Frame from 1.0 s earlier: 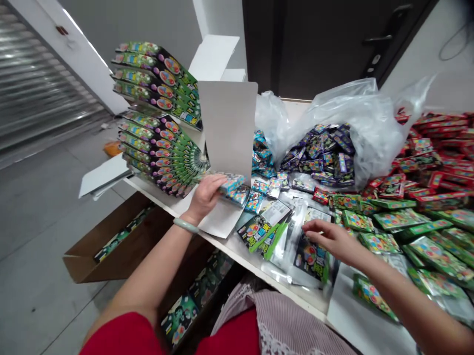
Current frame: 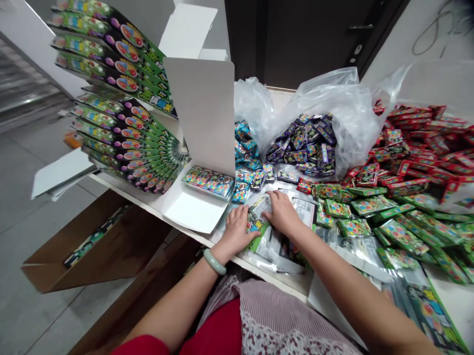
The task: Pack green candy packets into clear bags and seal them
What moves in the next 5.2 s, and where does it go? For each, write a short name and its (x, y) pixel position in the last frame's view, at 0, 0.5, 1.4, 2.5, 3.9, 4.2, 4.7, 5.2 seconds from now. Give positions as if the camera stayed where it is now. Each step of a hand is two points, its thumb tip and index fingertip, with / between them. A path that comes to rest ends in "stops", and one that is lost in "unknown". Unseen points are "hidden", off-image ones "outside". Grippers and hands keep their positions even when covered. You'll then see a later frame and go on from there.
green and black printed clear candy sleeve: (257, 214) (264, 217) (290, 221) (300, 253) (295, 266) (291, 267) (300, 268) (304, 267)
white strip of sealing stickers: hidden hidden hidden hidden hidden hidden (384, 265) (350, 254)
left hand: (259, 232)/(250, 207) (261, 208)/(267, 201) (282, 211)/(281, 198) (295, 226)/(290, 202) (300, 229)/(296, 230) (293, 239)/(292, 238) (300, 239)/(300, 238) (302, 235)/(299, 233)
right hand: (266, 214)/(267, 195) (285, 204)/(286, 200) (306, 222)/(299, 208) (323, 252)/(332, 227) (315, 237)/(317, 241) (317, 251)/(312, 247) (321, 251)/(317, 248) (382, 257)/(377, 255)

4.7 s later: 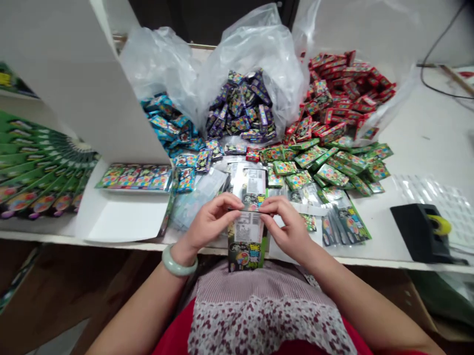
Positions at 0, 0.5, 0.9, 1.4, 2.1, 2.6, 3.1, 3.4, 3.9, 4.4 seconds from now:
green and black printed clear candy sleeve: (247, 240) (254, 236) (252, 237) (251, 239) (242, 235) (243, 238) (249, 238) (233, 223) (220, 184) (226, 182)
green candy packet: hidden hidden hidden hidden hidden hidden (289, 163) (286, 165) (283, 167) (275, 169)
white strip of sealing stickers: (310, 209) (297, 206) (296, 214) stops
left hand: (240, 213)/(240, 212) (243, 208)/(240, 207) (243, 208)/(240, 208) (245, 211)/(242, 209) (238, 208)/(241, 209) (245, 211)/(240, 205) (244, 209)/(245, 203) (212, 189)/(212, 183) (200, 198)/(189, 184) (228, 198)/(228, 170)
right hand: (262, 217)/(257, 215) (315, 200)/(312, 199) (311, 212)/(310, 215) (279, 207)/(284, 210) (242, 204)/(251, 208) (243, 203)/(250, 204) (243, 206)/(247, 207) (276, 174)/(269, 175) (286, 169)/(287, 164) (279, 174)/(282, 165)

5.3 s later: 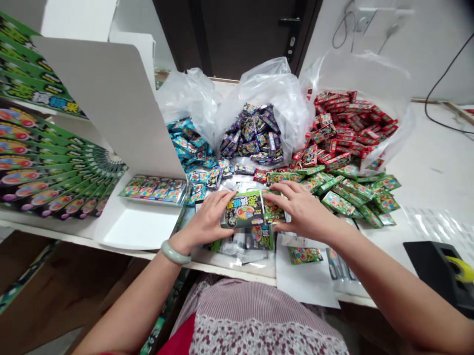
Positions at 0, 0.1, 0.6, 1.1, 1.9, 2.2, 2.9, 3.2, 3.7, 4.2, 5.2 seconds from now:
green and black printed clear candy sleeve: (238, 210) (241, 213) (239, 217) (246, 219) (230, 207) (230, 205) (235, 210) (234, 216) (237, 220) (226, 208) (221, 207)
green candy packet: (273, 208) (275, 212) (276, 225) (271, 217) hidden hidden hidden hidden hidden hidden hidden
red candy packet: hidden hidden hidden hidden (310, 152) (309, 164) (270, 195) (266, 209) (269, 216) hidden hidden
left hand: (236, 228)/(239, 192) (236, 231)/(240, 195) (235, 235)/(240, 199) (243, 241)/(244, 201) (231, 221)/(227, 190) (231, 220)/(226, 189) (237, 229)/(233, 194) (237, 235)/(234, 198) (239, 238)/(236, 201) (231, 226)/(223, 192) (226, 223)/(217, 191)
right hand: (275, 224)/(265, 197) (276, 228)/(264, 201) (280, 239)/(266, 213) (269, 243)/(263, 201) (309, 153)/(315, 149) (314, 168)/(313, 161) (272, 204)/(276, 183) (273, 211)/(267, 195) (272, 214)/(264, 200) (263, 174)/(260, 173) (281, 186)/(278, 181)

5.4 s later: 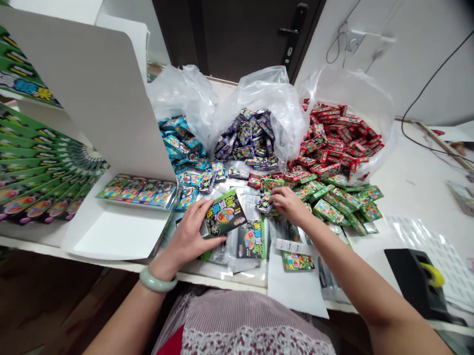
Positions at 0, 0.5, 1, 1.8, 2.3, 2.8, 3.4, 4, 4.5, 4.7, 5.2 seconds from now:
green and black printed clear candy sleeve: (220, 215) (222, 219) (228, 227) (193, 221) hidden hidden (176, 219) (215, 219) (222, 223) (227, 224) (234, 224)
purple candy packet: (266, 203) (271, 203) (262, 222) hidden hidden hidden hidden hidden hidden hidden hidden
blue candy packet: hidden hidden hidden hidden hidden (187, 149) (239, 190) (266, 207) (271, 196) (265, 214) (256, 213)
left hand: (223, 235)/(216, 200) (225, 238)/(220, 202) (229, 249)/(230, 208) (203, 252)/(185, 204) unknown
right hand: (279, 204)/(270, 203) (271, 210)/(271, 191) (270, 234)/(251, 216) (198, 159)/(192, 155) unknown

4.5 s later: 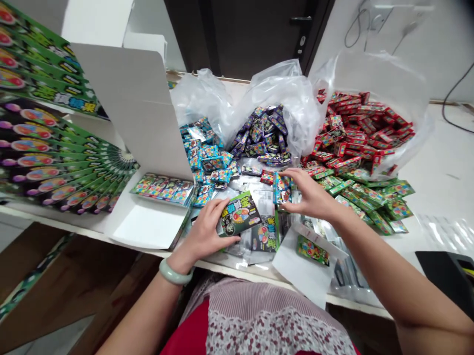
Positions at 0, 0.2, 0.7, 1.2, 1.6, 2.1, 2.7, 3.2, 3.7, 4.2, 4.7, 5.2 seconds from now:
green and black printed clear candy sleeve: (235, 215) (239, 216) (246, 215) (250, 257) (246, 259) (247, 260) (246, 260) (241, 266) (247, 261) (251, 254) stops
blue candy packet: (282, 189) (275, 207) (267, 205) hidden hidden hidden hidden hidden hidden hidden hidden hidden
white strip of sealing stickers: (318, 240) (318, 240) (318, 240) (318, 240) (318, 240) (318, 240) (318, 240) (318, 240) (318, 240) (315, 234) (311, 232) (319, 240)
left hand: (238, 235)/(232, 198) (242, 238)/(237, 199) (248, 237)/(239, 201) (245, 243)/(240, 218) (238, 246)/(236, 221) (239, 236)/(239, 224) (242, 228)/(242, 226) (236, 233)/(234, 238) (240, 232)/(241, 229) (242, 223)/(240, 221) (243, 225)/(241, 222) (244, 225)/(243, 224)
right hand: (279, 205)/(272, 177) (279, 225)/(265, 193) (269, 221)/(268, 195) (262, 230)/(254, 225) (264, 233)/(266, 217) (268, 231)/(261, 228) (257, 228)/(261, 228) (256, 239)/(256, 242) (260, 236)/(254, 232) (322, 231)/(322, 233) (320, 232)/(318, 235) (330, 221)/(330, 225)

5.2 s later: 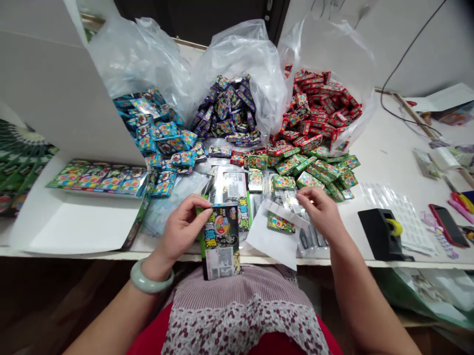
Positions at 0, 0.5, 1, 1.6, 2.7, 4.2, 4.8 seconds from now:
green and black printed clear candy sleeve: (220, 242) (218, 245) (217, 245) (40, 204) (81, 178) stops
green and black printed clear candy sleeve: hidden hidden hidden (117, 232) (189, 204) (204, 208) (207, 204)
left hand: (212, 209)/(211, 209) (211, 212)/(212, 214) (218, 213)/(211, 212) (37, 233)/outside (188, 225)/(186, 210) (198, 203)/(208, 196) (199, 197)/(205, 186)
right hand: (297, 196)/(297, 200) (217, 207)/(224, 211) (216, 207)/(224, 208) (217, 195)/(219, 195) (209, 207)/(204, 208) (217, 206)/(213, 206) (224, 196)/(222, 198)

